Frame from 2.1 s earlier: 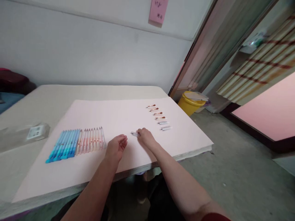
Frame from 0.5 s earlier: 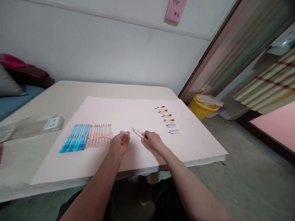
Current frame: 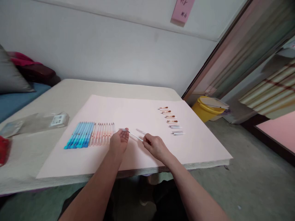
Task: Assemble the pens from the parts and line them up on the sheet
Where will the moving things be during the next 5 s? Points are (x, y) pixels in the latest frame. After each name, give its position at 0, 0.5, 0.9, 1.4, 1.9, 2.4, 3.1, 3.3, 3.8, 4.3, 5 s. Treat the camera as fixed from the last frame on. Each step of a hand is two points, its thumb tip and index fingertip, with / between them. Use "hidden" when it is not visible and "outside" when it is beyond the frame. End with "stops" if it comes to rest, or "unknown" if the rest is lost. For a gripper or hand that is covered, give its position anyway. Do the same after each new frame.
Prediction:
translucent pen tip section: (123, 130) (125, 128) (128, 129) (132, 130) (124, 128) (122, 128) (117, 127) (117, 127) (123, 126) stops
thin pen refill: (136, 136) (137, 135) (137, 136) (139, 136) (131, 131) (129, 130) (125, 129) (125, 129) hidden hidden hidden
left hand: (123, 130)/(123, 129) (125, 128)/(126, 127) (131, 129)/(130, 129) (136, 131)/(135, 131) (128, 129)/(126, 129) (125, 128)/(124, 128) (120, 127)/(119, 127) (121, 127)/(120, 127) (127, 127)/(126, 127) stops
right hand: (145, 142)/(144, 144) (146, 141)/(146, 143) (144, 141)/(144, 144) (142, 139)/(144, 143) (150, 131)/(150, 135) (145, 135)/(144, 135) (144, 136)/(145, 138) (144, 137)/(144, 137) (142, 137)/(141, 139) (142, 136)/(142, 137) (140, 137)/(139, 137)

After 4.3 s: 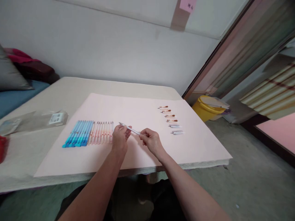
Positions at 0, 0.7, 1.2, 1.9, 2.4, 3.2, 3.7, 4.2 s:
right hand: (141, 135)/(141, 137) (139, 136)/(138, 136) (137, 137)/(137, 138) (138, 137)/(137, 138) (139, 135)/(136, 140) stops

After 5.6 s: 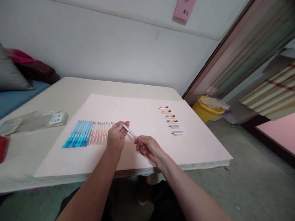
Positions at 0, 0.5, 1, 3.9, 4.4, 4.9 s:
translucent pen tip section: (125, 126) (123, 124) (124, 127) hidden hidden (116, 126)
white pen barrel: (134, 135) (132, 133) (132, 134) hidden hidden (117, 136)

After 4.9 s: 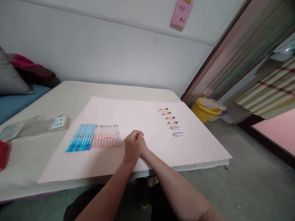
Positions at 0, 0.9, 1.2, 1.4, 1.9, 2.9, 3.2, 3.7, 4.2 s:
translucent pen tip section: (177, 136) (177, 136) (168, 136) (156, 135) (146, 139) (138, 138) (137, 137) (130, 133) (128, 132)
thin pen refill: (177, 134) (176, 135) (167, 134) (155, 134) (145, 137) (146, 137) (147, 137) (142, 137) (142, 139)
white pen barrel: (178, 133) (178, 133) (168, 134) (156, 132) (146, 135) stops
left hand: (142, 134)/(144, 135) (149, 142)/(151, 145) (150, 142)/(152, 145) (150, 142)/(152, 144) (138, 135)/(136, 134) (141, 139)/(140, 138) (140, 137)/(138, 137) (131, 133)/(130, 133) (128, 132)/(127, 132)

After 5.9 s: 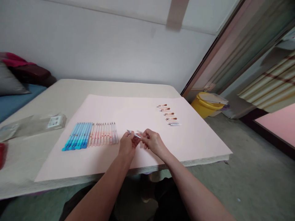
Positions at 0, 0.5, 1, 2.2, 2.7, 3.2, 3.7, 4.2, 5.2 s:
translucent pen tip section: (130, 131) (121, 128) (116, 127) (123, 127) (124, 126) (122, 126) (124, 125) (125, 126) (126, 127)
thin pen refill: (137, 136) (130, 131) (126, 129) hidden hidden hidden hidden hidden hidden
white pen barrel: (141, 132) (141, 132) (140, 132) (136, 133) (137, 133) (135, 133) stops
left hand: (135, 132)/(134, 132) (125, 127)/(124, 128) (121, 127)/(119, 127) (127, 126)/(126, 127) (129, 127)/(128, 127) (126, 126)/(126, 125) (128, 124)/(128, 125) (127, 125)/(125, 124) (127, 125)/(124, 122)
right hand: (140, 135)/(144, 139) (146, 136)/(146, 135) (144, 136)/(144, 135) (142, 137)/(142, 137) (142, 137)/(144, 139) (139, 138)/(138, 138) (140, 135)/(140, 142) stops

